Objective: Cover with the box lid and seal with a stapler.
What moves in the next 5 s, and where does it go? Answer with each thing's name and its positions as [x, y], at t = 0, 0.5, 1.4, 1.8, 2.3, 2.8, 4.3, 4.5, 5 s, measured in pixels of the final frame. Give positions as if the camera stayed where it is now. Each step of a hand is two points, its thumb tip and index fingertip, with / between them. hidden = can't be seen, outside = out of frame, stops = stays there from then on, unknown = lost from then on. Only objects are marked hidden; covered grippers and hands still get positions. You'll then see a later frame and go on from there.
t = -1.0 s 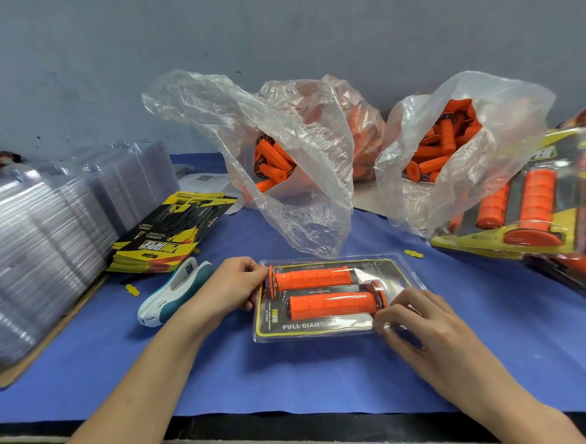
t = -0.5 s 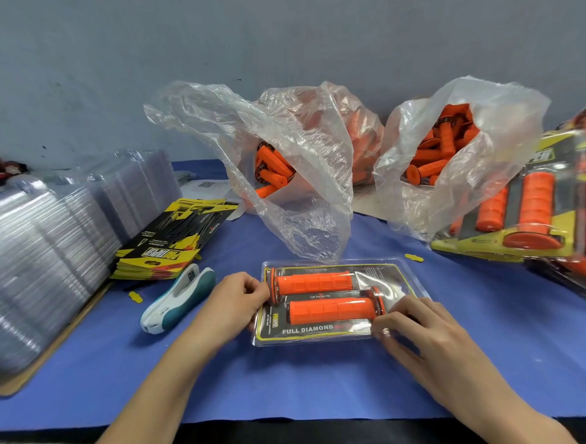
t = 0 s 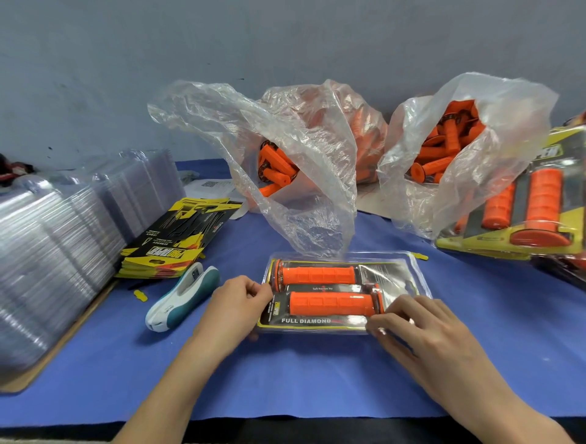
clear blister pack with two orange grips: [341, 293] [332, 285] [333, 286] [333, 288] [335, 290] [336, 291] [329, 288] [332, 281] [386, 282]
teal and white stapler: [182, 298] [182, 298] [276, 363] [367, 377] [379, 360] [384, 362] [280, 387] [259, 373] [275, 287]
left hand: [267, 284]/[263, 300] [259, 287]/[263, 293] [301, 324]/[305, 367] [395, 332]/[395, 374] [399, 313]/[404, 345] [401, 315]/[409, 345] [294, 334]/[305, 363] [271, 333]/[290, 364] [281, 256]/[295, 258]
right hand: [379, 324]/[377, 328] [385, 317]/[380, 319] [397, 322]/[397, 324] [390, 330]/[391, 330] [401, 341]/[401, 335] [398, 342]/[398, 337] [383, 324]/[379, 324] [410, 323]/[396, 310] [458, 285]/[499, 273]

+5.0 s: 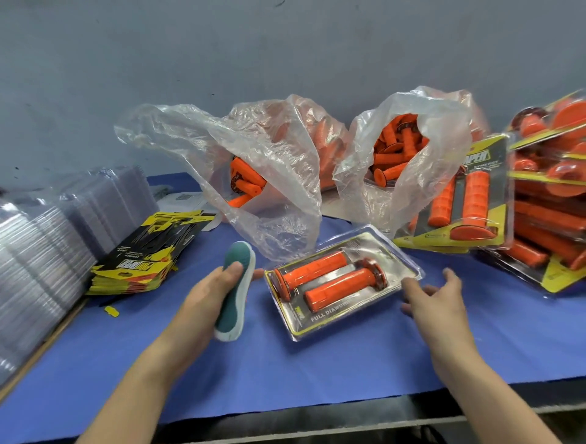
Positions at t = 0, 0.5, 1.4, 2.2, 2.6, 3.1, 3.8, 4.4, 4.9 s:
clear blister pack with two orange grips: [341, 280] [330, 308] [302, 302] [323, 284] [323, 286] [323, 287] [321, 287] [325, 286] [303, 225]
teal and white stapler: [234, 291] [242, 321] [263, 314] [262, 326] [261, 349] [267, 341] [267, 345] [173, 329] [155, 310]
left hand: [239, 262]/[257, 264] [265, 293]/[280, 303] [277, 293]/[276, 292] [272, 294]/[282, 310] [279, 301]/[293, 353] [286, 296]/[300, 333] [285, 298]/[295, 332] [207, 306]/[192, 310] [212, 238]/[231, 237]
right hand: [406, 279]/[442, 266] [369, 287]/[358, 277] [283, 373]/[295, 342] [332, 320]/[313, 310] [332, 318]/[301, 303] [324, 322]/[299, 308] [289, 329]/[284, 305] [292, 309]/[294, 313] [340, 178]/[334, 195]

